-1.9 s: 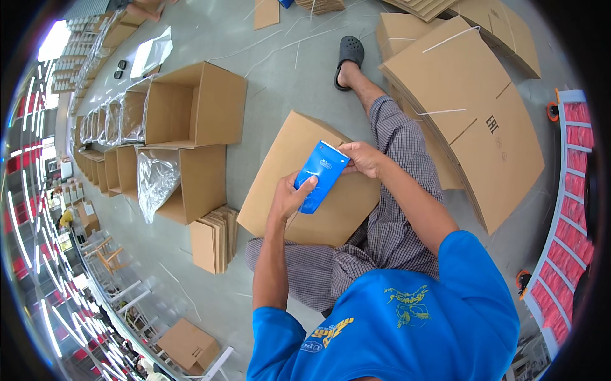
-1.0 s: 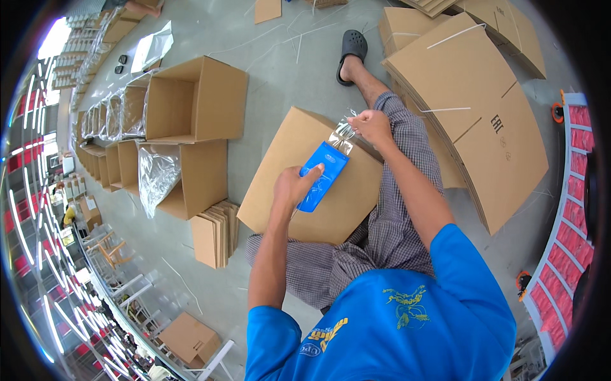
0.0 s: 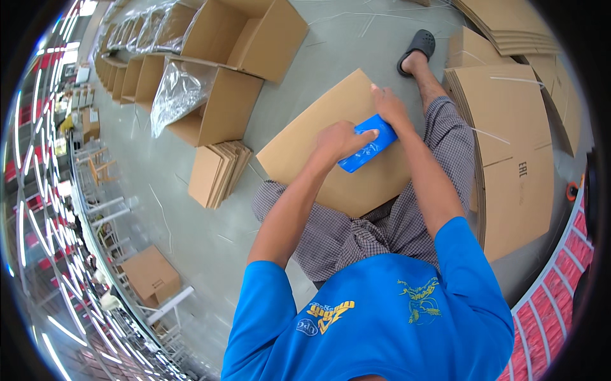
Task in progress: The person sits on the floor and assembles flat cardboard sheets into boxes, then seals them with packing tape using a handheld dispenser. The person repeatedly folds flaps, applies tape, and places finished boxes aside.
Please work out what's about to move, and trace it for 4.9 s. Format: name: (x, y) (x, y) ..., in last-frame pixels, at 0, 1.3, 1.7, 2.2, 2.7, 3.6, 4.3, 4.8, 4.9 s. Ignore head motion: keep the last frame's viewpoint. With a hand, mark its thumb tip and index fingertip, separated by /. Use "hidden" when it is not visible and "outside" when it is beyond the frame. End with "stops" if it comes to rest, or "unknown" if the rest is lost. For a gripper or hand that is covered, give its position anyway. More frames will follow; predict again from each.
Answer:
blue tape dispenser: (368, 144) (298, 201) (299, 205) (298, 204) (310, 195) (306, 195) (284, 205) (247, 190) (263, 183)
brown cardboard box: (339, 152) (334, 139) (322, 144) (312, 161) (322, 151) (344, 132) (346, 122) (350, 125) (354, 124)
left hand: (373, 136)/(351, 146) (299, 205)/(297, 200) (304, 208)/(305, 201) (305, 202)/(307, 197) (315, 199)/(316, 189) (314, 186)/(312, 182) (304, 189)/(301, 190) (269, 185)/(263, 192) (287, 186)/(277, 189)
right hand: (373, 87)/(384, 91) (310, 142)/(313, 118) (296, 159)/(290, 139) (295, 166)/(289, 140) (303, 185)/(287, 150) (314, 175)/(292, 141) (312, 169)/(288, 143) (327, 185)/(313, 160) (350, 173)/(343, 147)

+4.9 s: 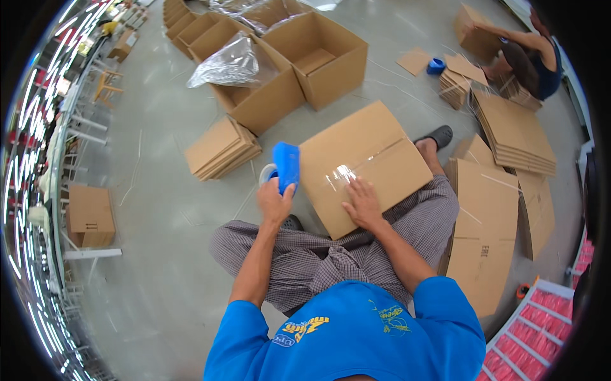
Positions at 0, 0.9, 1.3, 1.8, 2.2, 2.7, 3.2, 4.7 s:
blue tape dispenser: (284, 169) (371, 186) (371, 186) (371, 186) (375, 181) (354, 156) (348, 204) (297, 200)
brown cardboard box: (363, 169) (352, 169) (356, 180) (352, 175) (350, 169) (349, 137) stops
left hand: (293, 187)/(282, 185) (297, 185)/(283, 195) (253, 125)/(268, 132) (312, 122)/(301, 114) (380, 202)/(366, 193) (336, 173)/(349, 163) (319, 221)/(337, 209) (296, 201)/(283, 199)
right hand: (344, 205)/(349, 180) (396, 165)/(412, 155) (440, 144)/(437, 149) (416, 145)/(405, 147) (395, 209)/(382, 214) (399, 180)/(415, 168) (379, 223)/(378, 204) (375, 218)/(376, 212)

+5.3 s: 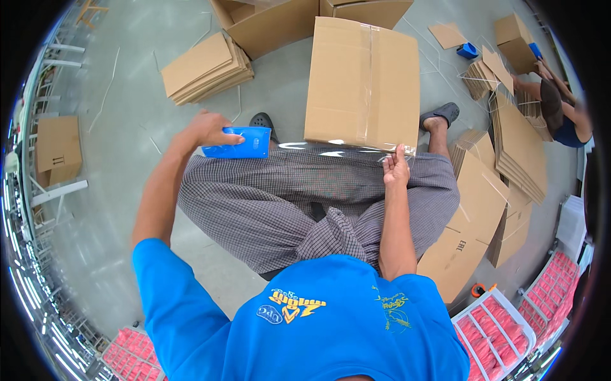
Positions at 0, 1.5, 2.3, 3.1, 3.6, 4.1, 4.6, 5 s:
blue tape dispenser: (238, 143) (352, 75) stops
brown cardboard box: (364, 86) (357, 85) (360, 83) (355, 82) (356, 79) (356, 77) (356, 85) (362, 136)
left hand: (243, 141)/(227, 136) (357, 147)/(361, 133) (313, 138)/(314, 121) (304, 134)/(296, 128) (282, 122)/(287, 123) (293, 104)/(299, 110) (284, 110)/(293, 119) (299, 161)/(291, 150)
right hand: (401, 143)/(396, 150) (370, 150)/(376, 151) (398, 152)/(407, 136) (394, 147)/(395, 147) (401, 145)/(401, 144) (405, 131)/(393, 126) (402, 136)/(389, 144) (394, 187)/(400, 189)

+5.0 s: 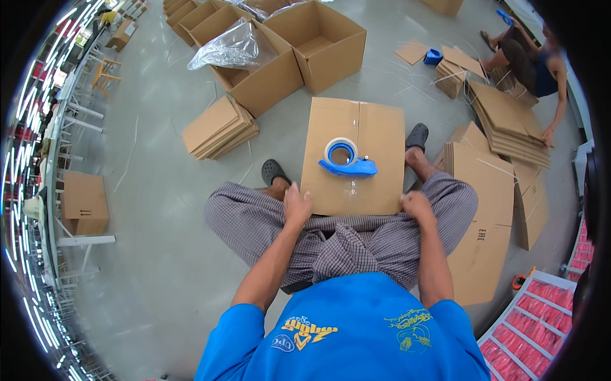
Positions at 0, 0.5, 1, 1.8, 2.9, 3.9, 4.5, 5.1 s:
blue tape dispenser: (346, 161) (352, 164) (350, 182) (260, 120) (261, 121) (276, 125) (346, 175) (350, 179)
brown cardboard box: (354, 157) (352, 148) (352, 148) (352, 148) (344, 145) (353, 143) (344, 153) (319, 144)
left hand: (308, 193)/(300, 186) (352, 180)/(352, 159) (343, 193)/(345, 175) (263, 117)/(253, 111) (267, 117)/(253, 115) (287, 131)/(273, 129) (346, 191)/(343, 186) (299, 115)/(308, 122)
right hand: (399, 199)/(406, 201) (373, 181)/(370, 159) (374, 183)/(368, 180) (423, 128)/(423, 129) (395, 130)/(408, 133) (392, 129)/(406, 131) (392, 126)/(405, 127) (411, 118)/(405, 127)

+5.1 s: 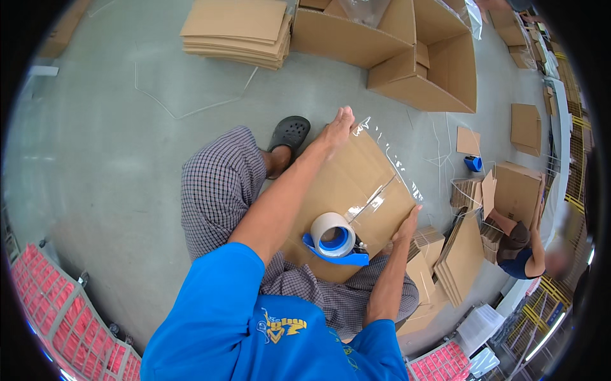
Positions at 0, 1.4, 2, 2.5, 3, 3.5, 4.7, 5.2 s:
blue tape dispenser: (335, 242) (335, 242) (335, 242) (335, 242) (335, 242) (335, 242) (337, 220) (282, 125)
brown cardboard box: (351, 200) (344, 204) (345, 203) (348, 202) (338, 189) (322, 172) (339, 174) (327, 181)
left hand: (347, 108)/(342, 112) (383, 160)/(389, 137) (357, 123)/(344, 113) (365, 129)/(354, 129) (373, 149)/(361, 146) (343, 100)/(326, 100) (311, 207)/(310, 182) (289, 128)/(284, 122)
right hand: (421, 206)/(407, 199) (396, 172)/(406, 170) (406, 190)/(399, 198) (410, 190)/(399, 191) (399, 183)/(396, 179) (403, 177)/(391, 179) (369, 205)/(359, 200) (382, 213)/(365, 205)

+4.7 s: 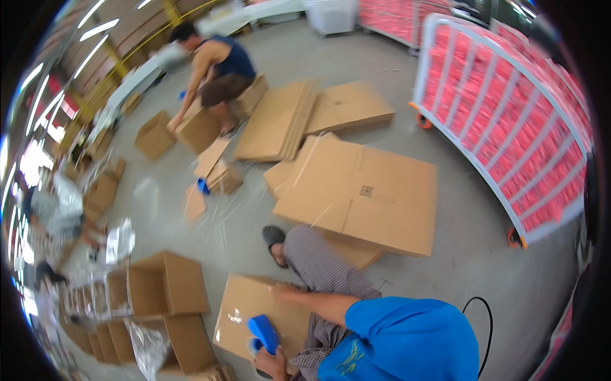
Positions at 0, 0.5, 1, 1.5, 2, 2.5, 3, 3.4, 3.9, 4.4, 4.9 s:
blue tape dispenser: (264, 338) (246, 368) outside outside outside outside (234, 356) (250, 340) (244, 344) stops
brown cardboard box: (262, 319) (282, 314) (212, 291) (257, 317) (257, 288) (231, 260) (241, 260) (243, 250) (238, 252) (226, 270) (216, 282)
left hand: (277, 343)/(265, 347) (253, 357)/(253, 359) (234, 369)/(228, 368) (236, 379)/(233, 380) outside outside (249, 360)/(246, 361) (262, 343)/(255, 343) outside outside outside
right hand: (268, 288)/(277, 286) (269, 271)/(278, 279) (260, 254)/(258, 257) (274, 278)/(280, 262) (272, 244)/(274, 241) (240, 215)/(244, 212) (243, 211)/(247, 206) (243, 204)/(246, 200) (235, 201)/(238, 193) (239, 217)/(241, 211) (242, 249)/(242, 245)

